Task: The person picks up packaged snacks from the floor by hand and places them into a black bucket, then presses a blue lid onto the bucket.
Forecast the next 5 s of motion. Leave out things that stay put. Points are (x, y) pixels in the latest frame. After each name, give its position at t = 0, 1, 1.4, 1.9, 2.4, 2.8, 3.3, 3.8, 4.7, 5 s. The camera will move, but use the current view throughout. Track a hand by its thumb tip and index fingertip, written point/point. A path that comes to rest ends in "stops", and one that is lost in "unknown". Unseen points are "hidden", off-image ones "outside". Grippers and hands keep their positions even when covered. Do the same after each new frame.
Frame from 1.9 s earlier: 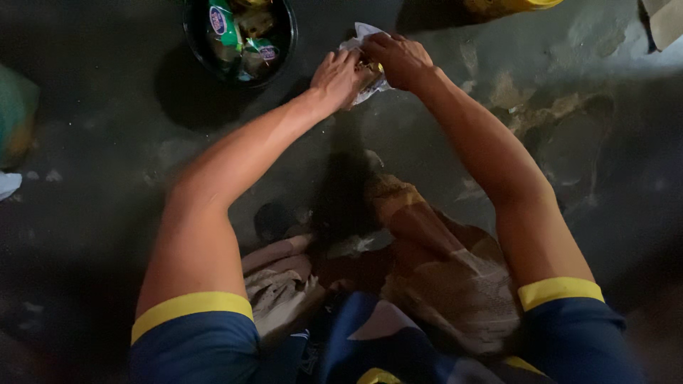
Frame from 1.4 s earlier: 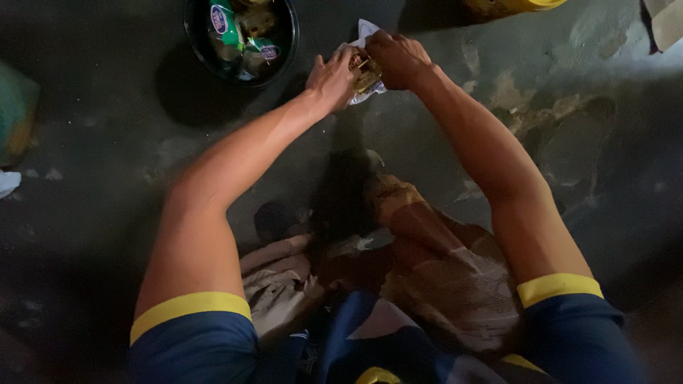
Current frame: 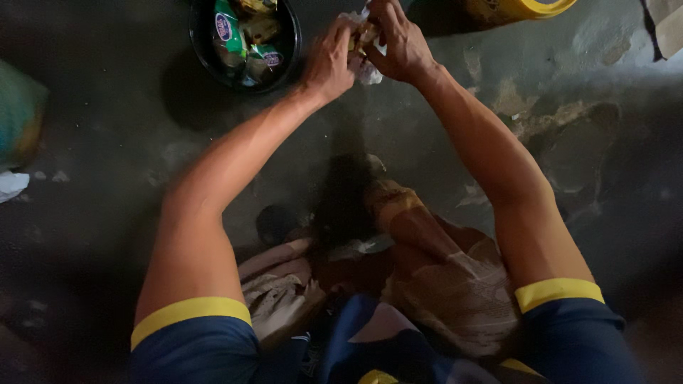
white plastic bag: (368, 70) (343, 87) stops
bunch of brown and yellow snack packets: (363, 38) outside outside (247, 4) outside (236, 5) (214, 30) (214, 44) stops
left hand: (353, 61)/(351, 24) (330, 5)/outside outside outside outside (212, 15)/outside outside (210, 19)/outside outside (348, 31)/(348, 2)
right hand: (364, 44)/(369, 13) (320, 11)/outside (284, 14)/outside (261, 15)/outside (257, 5)/outside (255, 10)/outside (208, 27)/(206, 7) (221, 59)/(216, 49) (315, 1)/outside (360, 13)/(359, 11)

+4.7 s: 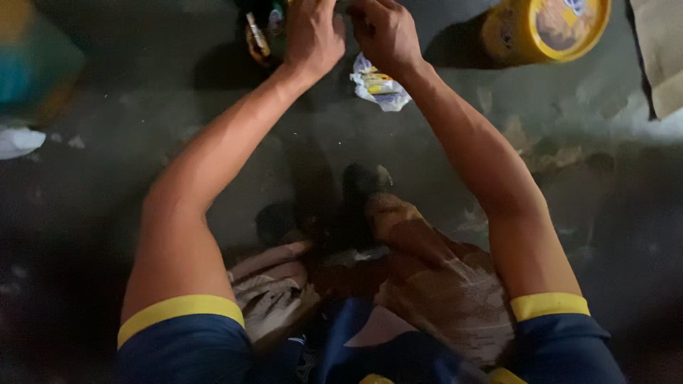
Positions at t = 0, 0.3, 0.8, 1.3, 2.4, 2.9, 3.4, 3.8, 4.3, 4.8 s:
white plastic bag: (382, 91) (382, 91) (396, 85) (386, 77) (380, 93) stops
bunch of yellow and brown lettered snack packets: (377, 79) (377, 79) (385, 64) (375, 68) (383, 24) (330, 0) (277, 4) (276, 10) (274, 12) (282, 11)
left hand: (346, 15)/outside (378, 51)/(383, 25) (364, 86)/(377, 72) (354, 89)/(356, 71) (374, 34)/(369, 1) (304, 3)/outside (242, 4)/(245, 2) (234, 3)/(238, 5) (255, 8)/(252, 2) (266, 8)/outside
right hand: (358, 17)/(353, 9) (394, 35)/(393, 33) (393, 73)/(387, 68) (399, 75)/(390, 70) outside/(410, 10) (330, 12)/outside (290, 11)/outside (296, 24)/(271, 6) (293, 27)/(279, 21) (303, 26)/(296, 17)

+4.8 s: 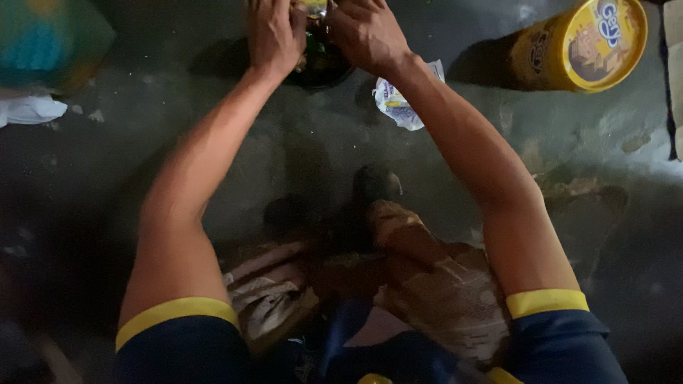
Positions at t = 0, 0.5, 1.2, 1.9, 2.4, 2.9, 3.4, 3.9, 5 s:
white plastic bag: (401, 105) (401, 105) (416, 100) (404, 81) (395, 69) (408, 82) (391, 80) stops
bunch of yellow and brown lettered snack packets: (314, 9) (301, 14) stops
bunch of orange and white snack packets: (393, 99) (393, 99) (393, 99) (397, 98) (407, 87) (405, 51) (375, 23) (337, 36) (342, 32)
left hand: (300, 5)/outside (362, 17)/outside (384, 107)/(402, 85) (365, 120)/(388, 102) (369, 113)/(381, 92) (382, 103)/(389, 75) (358, 30)/(361, 26) (316, 17)/(319, 18) (312, 33)/(317, 3)
right hand: (335, 27)/(329, 17) (385, 19)/(378, 7) (421, 77)/(418, 74) (409, 108)/(399, 83) (409, 101)/(413, 77) (407, 67)/(411, 43) (386, 32)/(388, 26) unknown

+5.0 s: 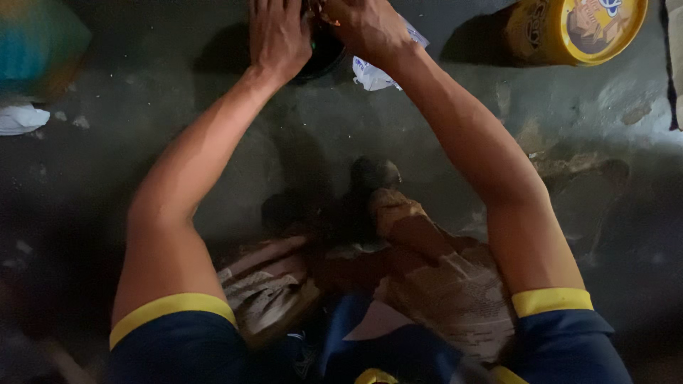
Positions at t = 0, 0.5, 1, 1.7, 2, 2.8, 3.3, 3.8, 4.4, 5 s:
white plastic bag: (377, 70) (377, 70) (377, 70) (388, 66) (390, 68) (393, 53) (393, 36) (413, 8) (418, 21) (423, 32)
left hand: (297, 20)/outside (306, 21)/outside (319, 16)/outside (368, 101)/(377, 51) (380, 84)/(377, 42) (379, 64)/(378, 56) (386, 65)/(386, 27) (393, 69)/(390, 39) (377, 27)/(380, 5) unknown
right hand: (329, 18)/(320, 4) (330, 30)/(328, 23) (370, 7)/(366, 1) (399, 63)/(401, 28) (386, 93)/(386, 35) (399, 37)/(397, 36) (393, 23)/(395, 17) (419, 5)/(412, 6) (440, 11)/outside (416, 11)/outside

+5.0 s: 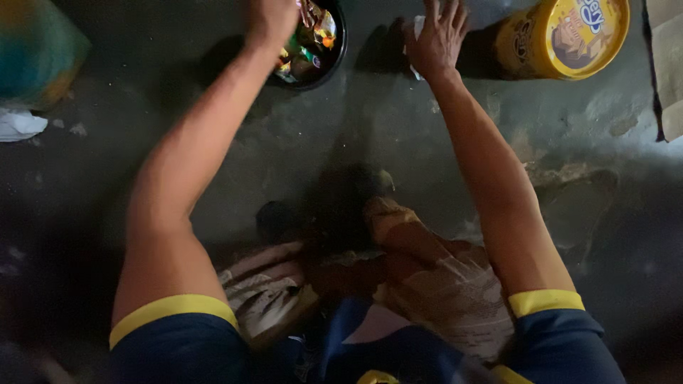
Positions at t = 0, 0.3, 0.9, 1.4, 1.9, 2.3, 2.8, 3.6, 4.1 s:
white plastic bag: (416, 45) (442, 33) stops
round blue lid with black underside: hidden hidden outside outside outside outside outside (285, 11) (295, 23)
right hand: (409, 25)/outside (387, 17)/outside (339, 2)/outside outside outside outside outside outside outside

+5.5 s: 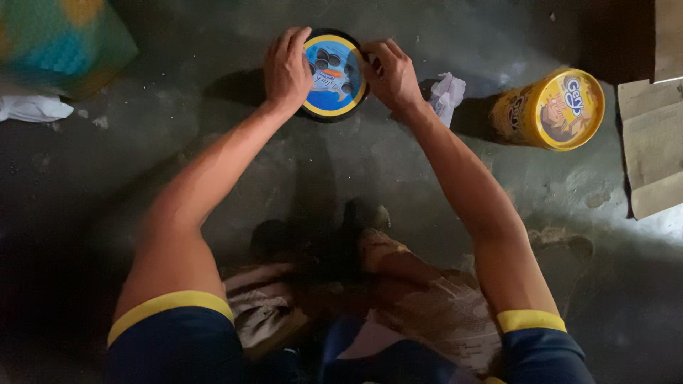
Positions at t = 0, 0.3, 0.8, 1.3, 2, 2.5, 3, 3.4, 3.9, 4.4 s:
round blue lid with black underside: (330, 75) (331, 74) (329, 75) (334, 76) (333, 77) (339, 73) (347, 74) (345, 73) stops
left hand: (301, 51)/(305, 28) (306, 48)/(309, 30) (307, 47)/(309, 26) (334, 69)/(332, 29) (330, 64)/(330, 24) (333, 62)/(323, 18) (342, 59)/(325, 14) (344, 56)/(327, 13) stops
right hand: (364, 63)/(365, 49) (366, 63)/(366, 50) (362, 66)/(355, 46) (357, 65)/(352, 41) (333, 59)/(338, 32) (333, 58)/(330, 39) (357, 40)/(361, 30) (359, 41)/(363, 31) (366, 37)/(371, 37) (365, 35)/(376, 40)

